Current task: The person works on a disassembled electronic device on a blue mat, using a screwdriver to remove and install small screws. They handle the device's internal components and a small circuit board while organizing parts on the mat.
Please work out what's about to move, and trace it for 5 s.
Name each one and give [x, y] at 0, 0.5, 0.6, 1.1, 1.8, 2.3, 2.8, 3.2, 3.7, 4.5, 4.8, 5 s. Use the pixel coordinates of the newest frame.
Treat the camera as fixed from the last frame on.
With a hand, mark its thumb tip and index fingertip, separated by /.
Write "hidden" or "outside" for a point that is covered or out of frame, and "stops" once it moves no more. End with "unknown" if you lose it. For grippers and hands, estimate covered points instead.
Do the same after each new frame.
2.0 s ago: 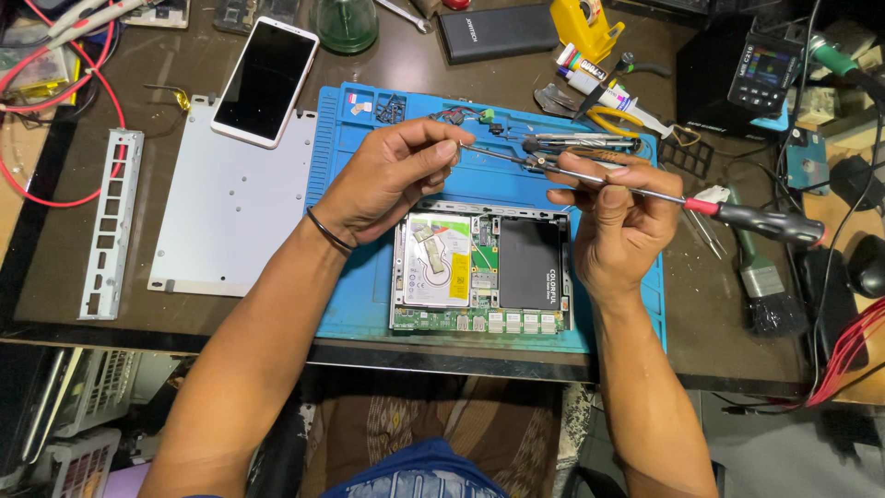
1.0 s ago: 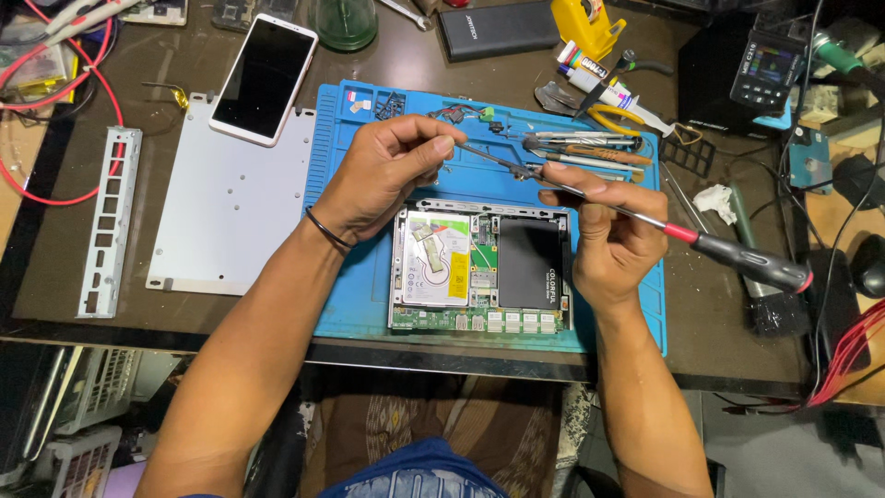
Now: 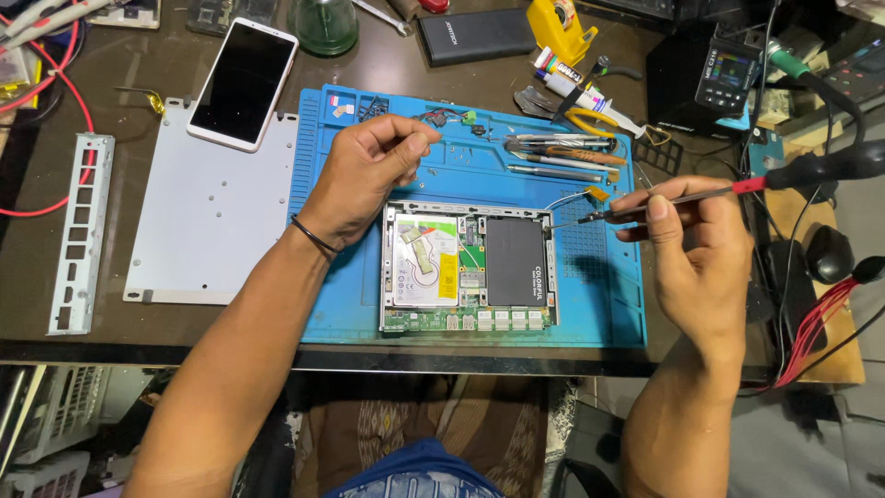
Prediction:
long screwdriver with black and red handle: [747, 185] [727, 182] [710, 185] [704, 158] [694, 156] [671, 147] [759, 169] [705, 192] [695, 189] [679, 217] [668, 224] [682, 202]
left hand: [426, 140]/[436, 138] [425, 141]/[436, 138] [425, 142]/[436, 139] [422, 135]/[429, 139] [411, 128]/[422, 127] [424, 135]/[425, 125] [424, 140]/[434, 136] [429, 146]/[442, 141] [436, 157]/[448, 146] [438, 158]/[446, 145] [435, 160]/[436, 137] [439, 166]/[441, 121]
right hand: [660, 199]/[659, 205] [645, 200]/[640, 199] [634, 202]/[622, 217] [630, 190]/[613, 178] [597, 177]/[608, 177] [593, 175]/[606, 174] [649, 168]/[639, 162] [590, 177]/[594, 169] [581, 174]/[585, 168] [570, 192]/[579, 188] [562, 194]/[569, 190] [578, 187]/[583, 179]

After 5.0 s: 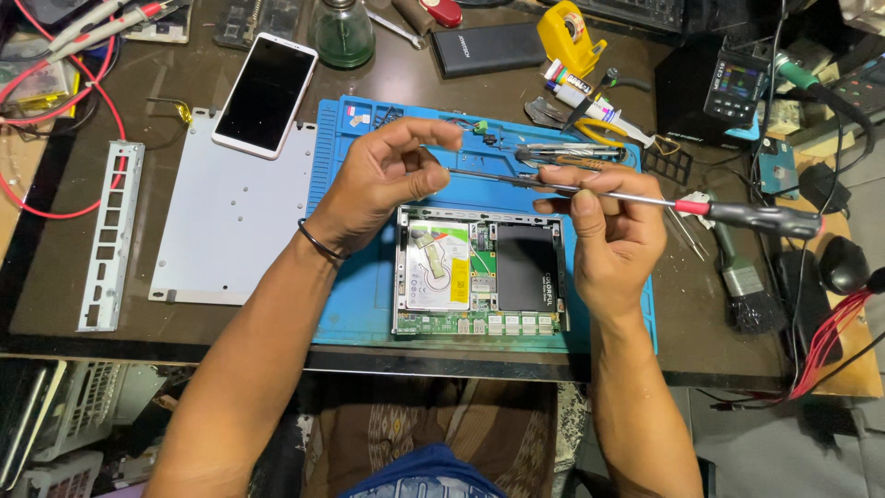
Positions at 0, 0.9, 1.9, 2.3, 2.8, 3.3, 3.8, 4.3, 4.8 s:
long screwdriver with black and red handle: [689, 208] [526, 158] [453, 117] [442, 119] [451, 110] [633, 131] [661, 186] [702, 207] [683, 208]
left hand: [451, 172]/[454, 130] [421, 141]/[430, 142] [438, 194]/[417, 178] [427, 190]/[414, 193] [396, 135]/[410, 132] [388, 165]/[384, 156] [378, 151]/[378, 150] [428, 156]/[439, 154] [427, 149]/[443, 160]
right hand: [586, 193]/[592, 186] [454, 189]/[446, 183] [413, 136]/[458, 155] [417, 147]/[437, 157] [420, 150]/[418, 138] [567, 154]/[572, 146] [592, 195]/[599, 187] [625, 196]/[644, 186] [606, 200]/[623, 191]

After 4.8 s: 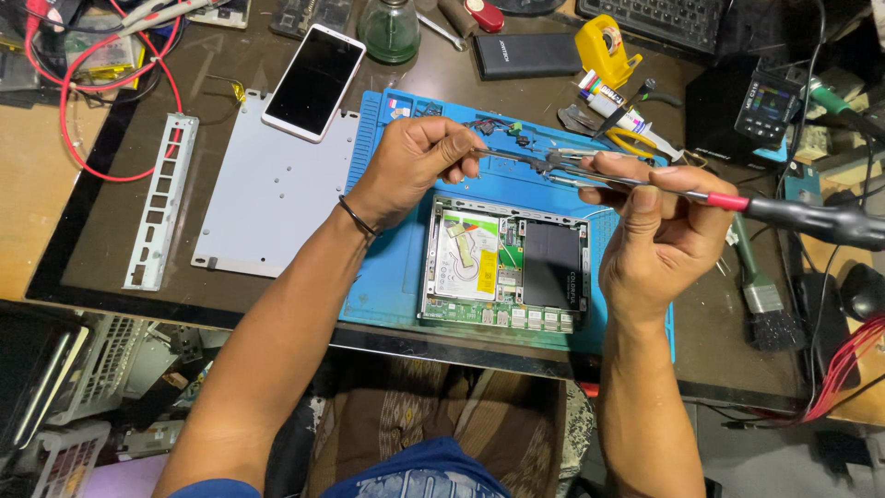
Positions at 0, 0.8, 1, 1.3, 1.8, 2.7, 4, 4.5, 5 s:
long screwdriver with black and red handle: [726, 202] [691, 221] [673, 233] [651, 247] [635, 254] [632, 257] [663, 246] [684, 224] [687, 215]
left hand: [473, 138]/[486, 151] [462, 120]/[474, 135] [461, 120]/[472, 135] [456, 115]/[470, 130] [451, 112]/[463, 132] [451, 110]/[463, 135] [456, 118]/[474, 132] [468, 129]/[482, 143] [463, 122]/[480, 137]
right hand: [651, 191]/[666, 185] [627, 201]/[644, 197] [610, 209]/[629, 206] [591, 216]/[611, 215] [574, 222]/[590, 216] [574, 225]/[591, 224] [599, 212]/[621, 217] [617, 202]/[641, 200] [628, 195]/[647, 191]

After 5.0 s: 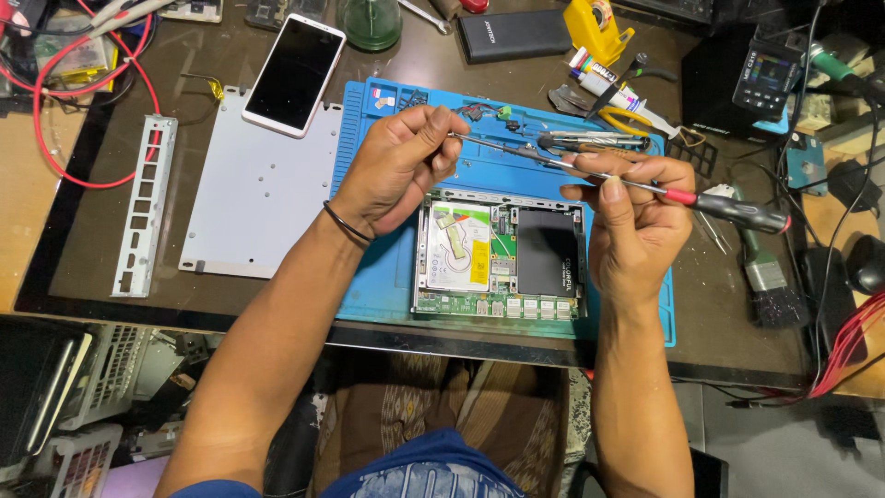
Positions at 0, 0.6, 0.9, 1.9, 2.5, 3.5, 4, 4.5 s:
long screwdriver with black and red handle: [679, 196] [683, 196] [676, 215] [721, 218] [608, 222] [588, 204] [563, 218] [478, 251]
left hand: [444, 109]/[463, 124] [449, 118]/[471, 120] [448, 114]/[472, 119] [411, 90]/[465, 87] [464, 134]/[464, 158] [464, 135]/[466, 156] [456, 129]/[462, 144] [400, 191]/[413, 166]
right hand: [617, 178]/[637, 173] [622, 179]/[644, 173] [612, 189]/[634, 189] [645, 199]/[675, 197] [545, 242]/[557, 233] [524, 231]/[544, 220] [499, 245]/[520, 236] [424, 275]/[453, 266]

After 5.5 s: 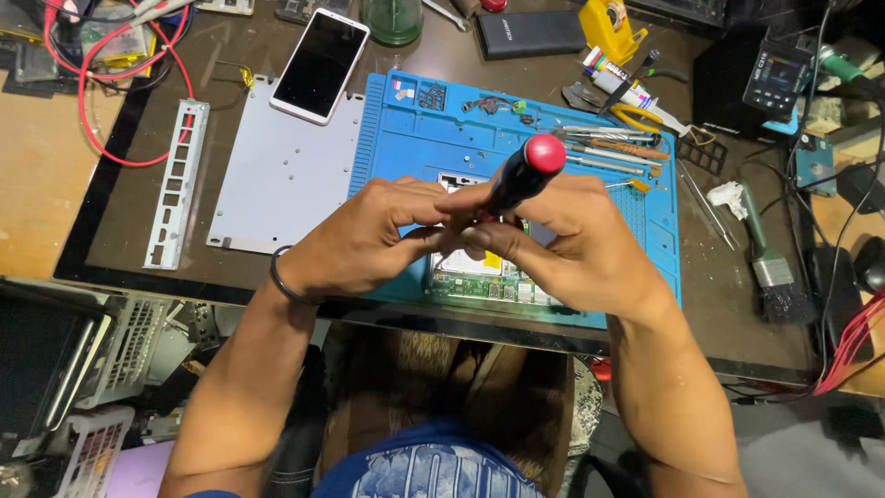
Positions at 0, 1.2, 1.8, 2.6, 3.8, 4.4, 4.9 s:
long screwdriver with black and red handle: [492, 210] [489, 205] [484, 228] hidden [597, 154] [762, 303] [691, 313]
left hand: [462, 242]/[497, 200] [467, 247]/[486, 238] [470, 256]/[470, 251] [458, 253]/[462, 243] [430, 304]/[473, 174] [455, 316]/[480, 178] [431, 162]/[435, 156]
right hand: [475, 230]/[448, 203] [557, 181]/[592, 61] [538, 175]/[542, 150] [510, 198]/[520, 177] [578, 154]/[587, 132] [744, 322]/[782, 309] unknown

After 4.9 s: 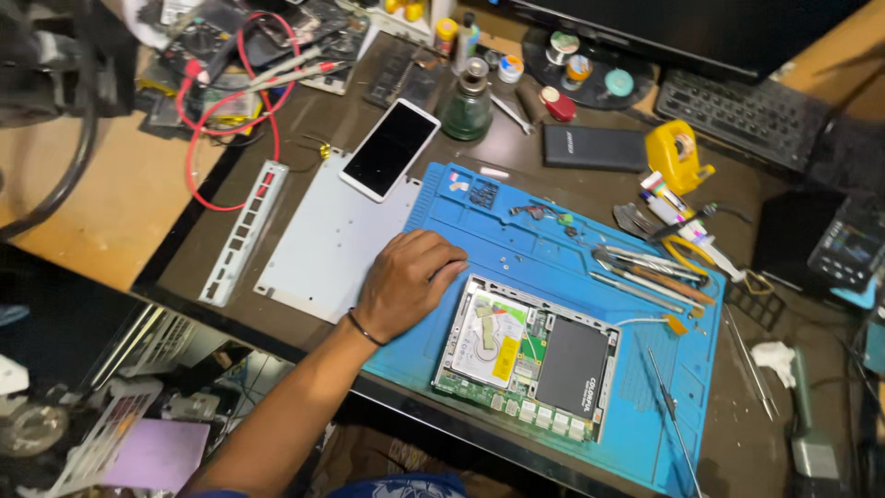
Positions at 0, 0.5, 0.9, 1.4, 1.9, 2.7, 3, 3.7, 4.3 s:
long screwdriver with black and red handle: [708, 476] [660, 459] [673, 477] [667, 459] stops
left hand: [464, 266]/[469, 260] [470, 268]/[478, 260] [507, 279]/[514, 267] [504, 263]/[508, 261] [526, 244]/[506, 238] [507, 248]/[524, 258] [513, 239]/[516, 245] [516, 241]/[517, 248] [523, 230]/[518, 231]

